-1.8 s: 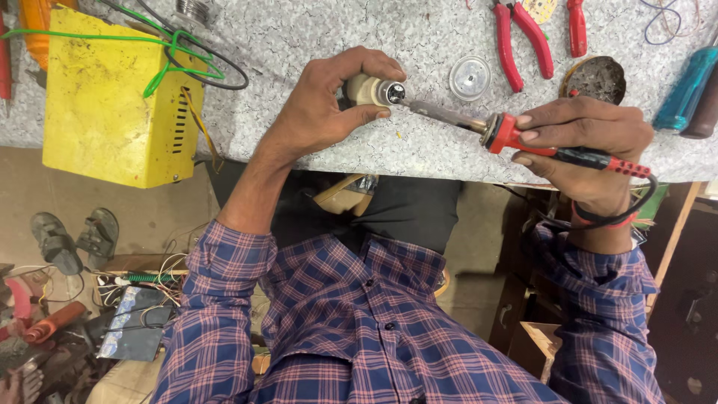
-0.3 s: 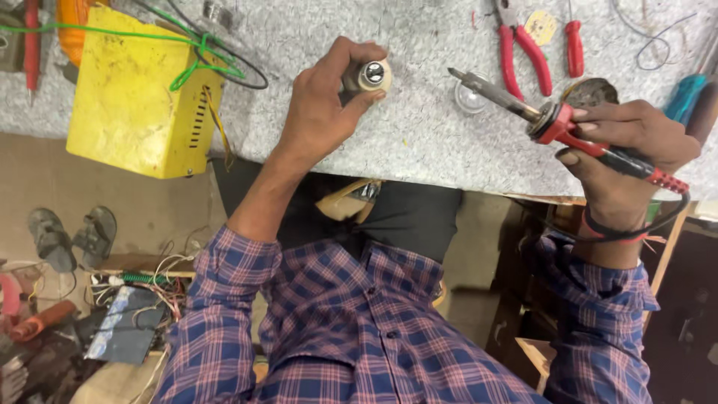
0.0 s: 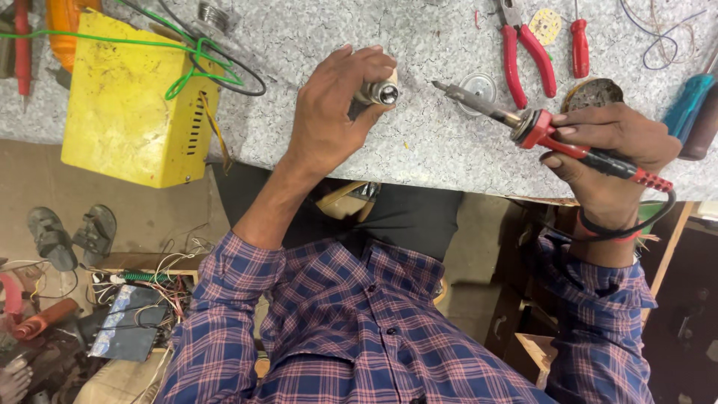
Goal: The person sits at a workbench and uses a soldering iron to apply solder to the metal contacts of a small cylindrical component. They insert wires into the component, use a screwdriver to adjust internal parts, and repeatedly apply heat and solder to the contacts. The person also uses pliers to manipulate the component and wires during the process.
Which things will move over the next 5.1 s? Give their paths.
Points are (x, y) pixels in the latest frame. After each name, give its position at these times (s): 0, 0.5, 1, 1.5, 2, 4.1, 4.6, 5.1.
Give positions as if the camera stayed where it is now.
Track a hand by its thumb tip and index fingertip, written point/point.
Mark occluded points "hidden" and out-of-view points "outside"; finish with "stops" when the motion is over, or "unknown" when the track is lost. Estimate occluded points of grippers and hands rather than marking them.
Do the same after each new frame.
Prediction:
cream bulb housing with metal cap: (379, 89) (392, 97) (394, 97) (396, 98) (392, 98) (326, 79) (344, 104) (316, 132)
red and black soldering iron: (545, 134) (526, 149) (524, 146) (522, 145) (535, 150) hidden hidden hidden
left hand: (389, 106)/(385, 75) (405, 118)/(410, 79) (404, 118)/(409, 80) (405, 119)/(413, 83) (402, 121)/(409, 83) (272, 50)/(302, 46) (304, 64)/(337, 59) (302, 83)/(348, 79)
right hand: (536, 155)/(559, 133) (519, 168)/(540, 147) (519, 170)/(540, 148) (518, 169)/(538, 147) (532, 172)/(548, 150) unknown

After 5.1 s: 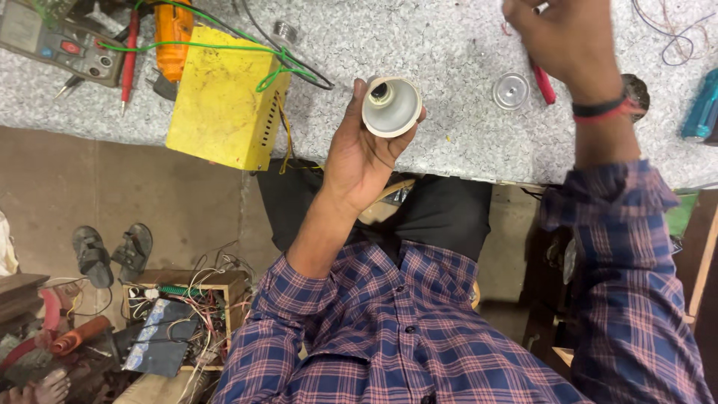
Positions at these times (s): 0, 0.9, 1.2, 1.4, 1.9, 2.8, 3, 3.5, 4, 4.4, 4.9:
cream bulb housing with metal cap: (392, 107) (470, 160) (479, 164) (491, 162) (489, 147) (446, 101) (458, 83) stops
small green circuit board with wires: hidden (511, 105) (505, 119) (503, 128) (502, 115) (500, 102) (506, 99) (513, 112) (502, 122) (507, 117) (531, 103)
left hand: (351, 90)/(392, 85) (435, 111)/(445, 95) (456, 117)/(461, 107) (452, 104)/(456, 123) (433, 94)/(434, 112) (423, 66)/(404, 54) (417, 64)/(408, 59) (472, 129)/(472, 108) (463, 124)/(457, 114) (465, 115)/(456, 112) (459, 107)/(453, 90)
right hand: (522, 3)/(520, 5) (500, 113)/(517, 94) (492, 123)/(509, 108) (486, 134)/(508, 116) (482, 125)/(502, 120) (485, 110)/(505, 108) (491, 108)/(514, 106) (495, 122)/(513, 93) (483, 135)/(488, 102) (479, 119)/(480, 115) (506, 97)/(503, 98)

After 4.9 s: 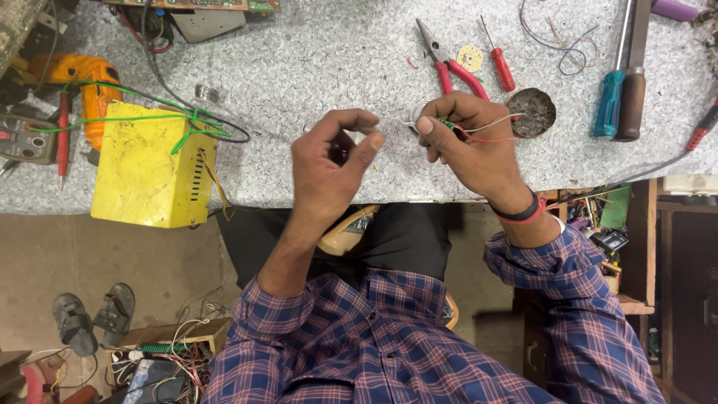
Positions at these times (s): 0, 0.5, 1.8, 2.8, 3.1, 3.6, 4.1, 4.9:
cream bulb housing with metal cap: (324, 131) (324, 131) hidden (365, 134) (373, 141) stops
small green circuit board with wires: (448, 126) (442, 130) (420, 133) (437, 129) (414, 143) (392, 149) (383, 152) (378, 149)
left hand: (380, 139)/(373, 123) (402, 142)/(396, 131) (379, 144)/(377, 143) (380, 172)/(363, 109) (385, 183)/(375, 123) (386, 195)/(383, 132) stops
right hand: (423, 123)/(423, 124) (418, 129)/(418, 130) (428, 137)/(423, 117) (440, 135)/(445, 111) (418, 153)/(416, 136) (397, 154)/(393, 144) (394, 158)/(386, 147) (400, 160)/(388, 147)

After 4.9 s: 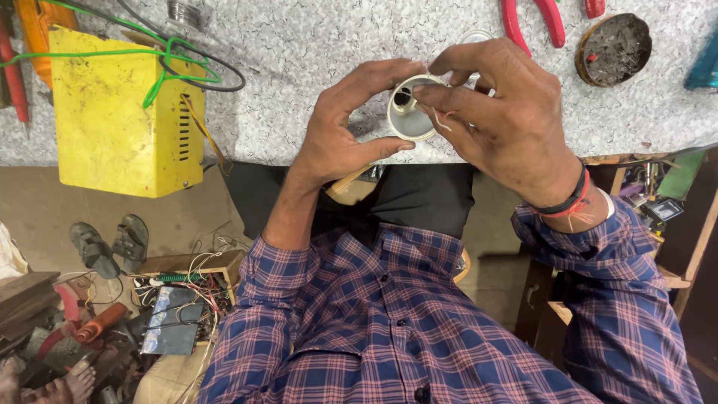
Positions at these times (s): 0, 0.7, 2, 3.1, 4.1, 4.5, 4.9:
right hand: (434, 110)/(422, 96) (426, 108)/(413, 94) (423, 118)/(404, 105) (427, 112)/(414, 97) (427, 110)/(426, 100) (424, 108)/(424, 98) (425, 117)/(417, 102)

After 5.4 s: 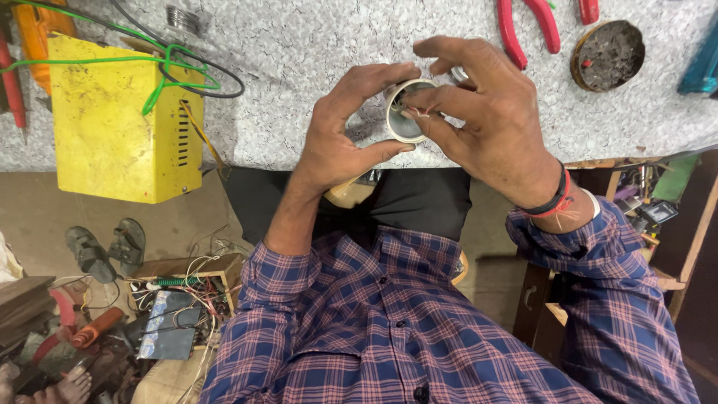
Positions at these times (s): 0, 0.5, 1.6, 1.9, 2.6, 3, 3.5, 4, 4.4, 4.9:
cream bulb housing with metal cap: (414, 111) (444, 105) (422, 168) (421, 158) (416, 148) (394, 113) (371, 105) (394, 108) (399, 109) (400, 113)
left hand: (414, 154)/(406, 73) (405, 138)/(369, 48) (378, 120)/(382, 110) (374, 103)/(380, 100) (376, 98)/(380, 98) (358, 62)/(352, 66) (366, 58)/(354, 54) (390, 89)/(385, 79) (398, 94)/(389, 85) (400, 97)/(389, 87)
right hand: (415, 114)/(414, 103) (468, 103)/(474, 95) (453, 158)/(448, 174) (451, 149)/(449, 163) (447, 143)/(441, 153) (420, 122)/(426, 127) (408, 130)/(404, 127) (408, 102)/(406, 73) (413, 94)/(416, 84) (410, 95)/(407, 86)

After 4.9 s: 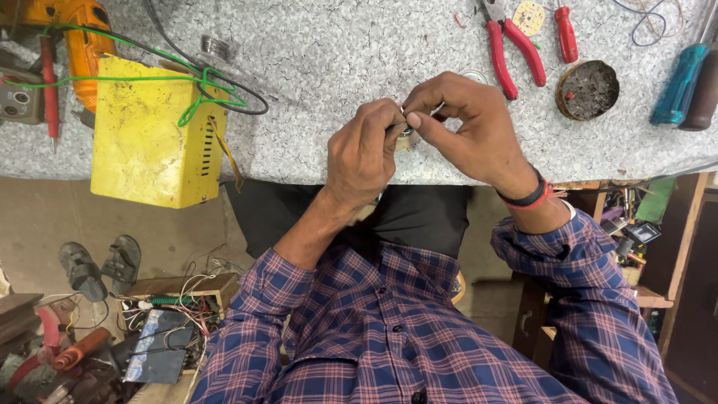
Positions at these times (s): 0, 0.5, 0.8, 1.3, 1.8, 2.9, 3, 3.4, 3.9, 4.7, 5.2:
small red screwdriver: (565, 28) (565, 28) (565, 28) (565, 28) (565, 28) (621, 24) (633, 35) (691, 94) (657, 110) (636, 117) (651, 109)
left hand: (404, 121)/(395, 112) (397, 132)/(399, 121) (385, 140)/(398, 126) (378, 129)/(381, 111) (273, 50)/(237, 14) (508, 154)/(524, 122) (527, 144)/(540, 94) (557, 123)/(553, 40) (558, 130)/(543, 75) (561, 135)/(532, 86) (561, 136)/(530, 92)
right hand: (413, 119)/(411, 111) (414, 114)/(414, 108) (415, 112)/(415, 108) (465, 112)/(458, 101) (569, 95)/(569, 90) (609, 39)/(614, 15) (638, 43)/(626, 36) (682, 68)/(676, 71) (628, 89)/(623, 88) (605, 89)/(593, 93) (620, 82)/(596, 89)

